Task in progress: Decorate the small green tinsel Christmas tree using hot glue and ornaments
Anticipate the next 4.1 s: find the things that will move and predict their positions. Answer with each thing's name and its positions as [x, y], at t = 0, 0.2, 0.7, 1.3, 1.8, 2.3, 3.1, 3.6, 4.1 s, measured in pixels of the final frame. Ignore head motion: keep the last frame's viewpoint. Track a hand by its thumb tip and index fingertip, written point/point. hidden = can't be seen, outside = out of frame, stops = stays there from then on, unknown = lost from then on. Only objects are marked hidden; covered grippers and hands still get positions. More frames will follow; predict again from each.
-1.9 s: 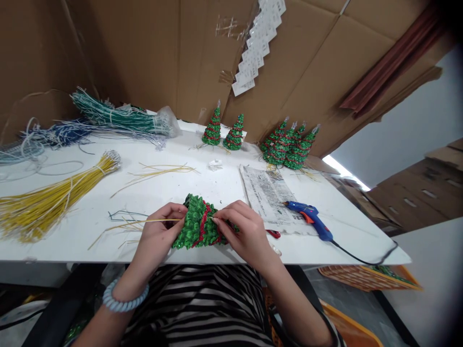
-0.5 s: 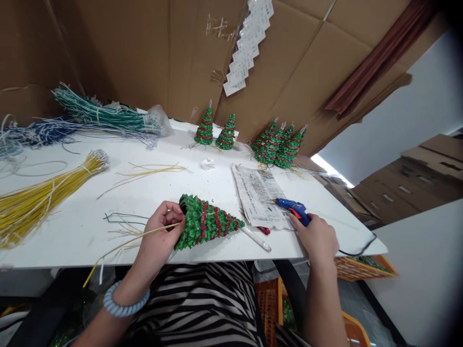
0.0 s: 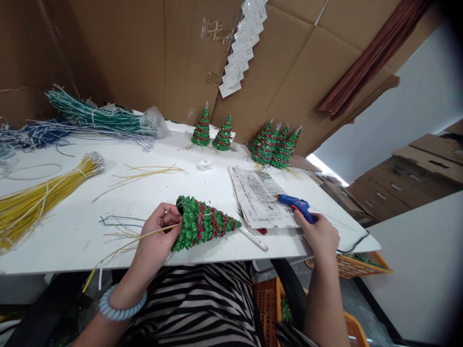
blue hot glue gun: [300, 206] [306, 203] [336, 205] [257, 237] [254, 239] [254, 239] [255, 240] [254, 243] [255, 245]
left hand: [188, 223]/[177, 217] [188, 223]/[177, 217] [186, 224]/[173, 223] stops
right hand: [296, 211]/[306, 216] [302, 209]/[311, 214] [311, 207]/[329, 209] [248, 227]/[255, 230] [250, 228]/[253, 232] [252, 229]/[254, 231] [257, 232]/[255, 233] [255, 233]/[255, 235] [260, 234]/[258, 237]

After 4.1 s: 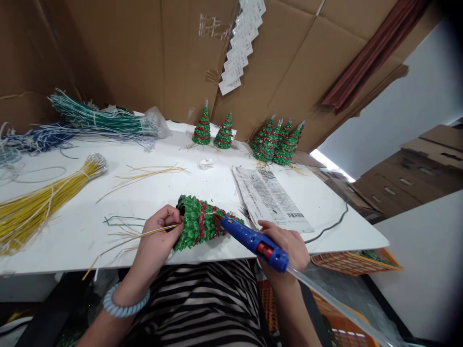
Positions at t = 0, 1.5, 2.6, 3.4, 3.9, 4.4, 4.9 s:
blue hot glue gun: [257, 243] [298, 209] stops
long flat silver metal tool: [257, 237] [257, 237] [257, 237] [257, 237] [257, 237] [254, 230] [255, 214]
left hand: [185, 225]/[177, 225] [187, 223]/[174, 222] [196, 226]/[181, 213] [195, 225]/[170, 221] [194, 225]/[172, 220] [193, 224]/[180, 216] [186, 226]/[183, 215]
right hand: [262, 232]/[260, 234] [215, 226]/[213, 207] [215, 225]/[208, 212] [216, 226]/[208, 210] [222, 225]/[224, 204] [248, 227]/[248, 222] [261, 213]/[247, 202]

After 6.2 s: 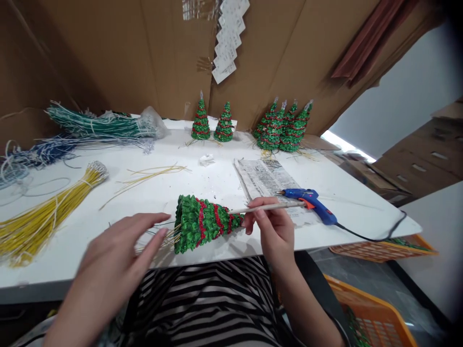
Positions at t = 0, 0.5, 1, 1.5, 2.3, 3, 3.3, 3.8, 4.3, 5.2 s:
small green Christmas tree with red garland: [204, 222] [201, 222] [200, 218] [197, 224] [197, 224] [194, 227] [191, 230] stops
long flat silver metal tool: [265, 207] [255, 221] [251, 208] [246, 209] [245, 206] [241, 207] [240, 210] [242, 209] [239, 205] [232, 203]
left hand: [157, 244]/[160, 227] [172, 231]/[183, 227] [203, 233]/[190, 190] [197, 239]/[194, 204] [198, 238]/[196, 204] [193, 241]/[192, 204] [189, 245]/[192, 205] [191, 247]/[192, 207] stops
right hand: [255, 208]/[249, 207] [223, 213]/[222, 214] [217, 200]/[221, 214] [209, 204]/[214, 221] [202, 204]/[211, 225] [196, 209]/[209, 230] [197, 210]/[211, 233] [208, 207]/[212, 227] [194, 212]/[209, 228] [199, 204]/[208, 227]

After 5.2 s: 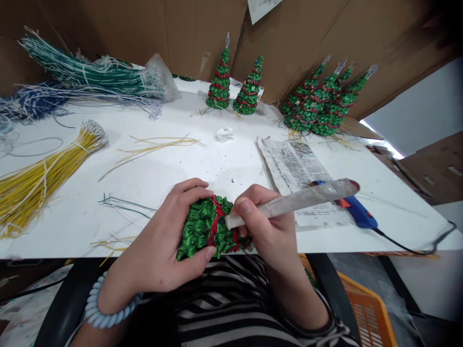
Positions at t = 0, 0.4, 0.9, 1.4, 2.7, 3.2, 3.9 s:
long flat silver metal tool: [293, 202] [292, 203] [292, 200] [293, 200] [296, 198] [306, 205] [299, 214]
right hand: [234, 196]/[239, 226] [233, 195]/[238, 224] [236, 192]/[241, 224] [237, 192]/[243, 226] [243, 189]/[247, 223] [252, 191]/[249, 223] [233, 205]/[241, 232]

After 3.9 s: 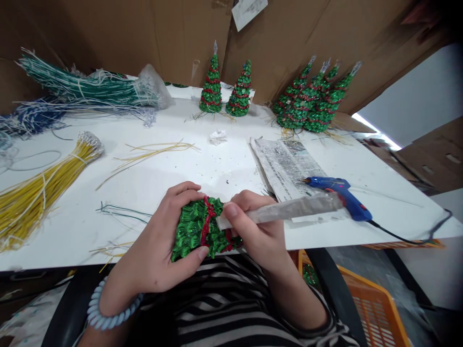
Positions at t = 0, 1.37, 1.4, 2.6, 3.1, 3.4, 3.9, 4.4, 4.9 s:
long flat silver metal tool: [281, 210] [281, 205] [278, 205] [286, 205] [286, 206] [280, 206] [292, 206] [287, 221] [286, 222]
right hand: [220, 205]/[231, 231] [224, 204]/[233, 225] [219, 207]/[231, 227] [231, 205]/[236, 226] [228, 213]/[232, 227] [223, 214]/[232, 226] [261, 193]/[241, 209] [230, 218]/[228, 227] [232, 215]/[226, 229]

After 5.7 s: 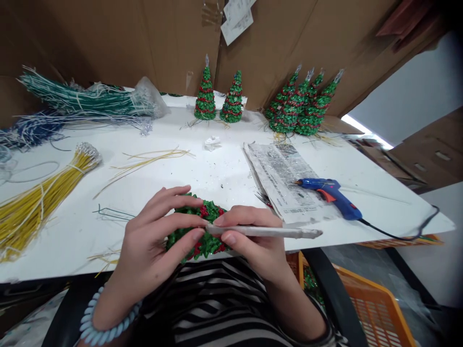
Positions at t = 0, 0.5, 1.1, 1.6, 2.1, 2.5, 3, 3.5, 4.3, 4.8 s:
small green Christmas tree with red garland: [199, 230] [199, 233] [207, 239] [207, 240] [206, 239] [204, 241] stops
long flat silver metal tool: [265, 231] [271, 224] [290, 273] [283, 285] [265, 295] [257, 288] hidden hidden [262, 291] [263, 289]
left hand: [195, 227]/[206, 222] [157, 189]/[163, 199] [199, 258]/[208, 221] [203, 261]/[209, 222] [206, 262]/[211, 226] [207, 261]/[211, 226] [205, 262]/[209, 227] [207, 263]/[209, 227] stops
right hand: [216, 236]/[211, 230] [227, 222]/[222, 221] [230, 267]/[229, 256] [227, 265]/[223, 262] [223, 269]/[220, 273] [225, 267]/[219, 272] unknown

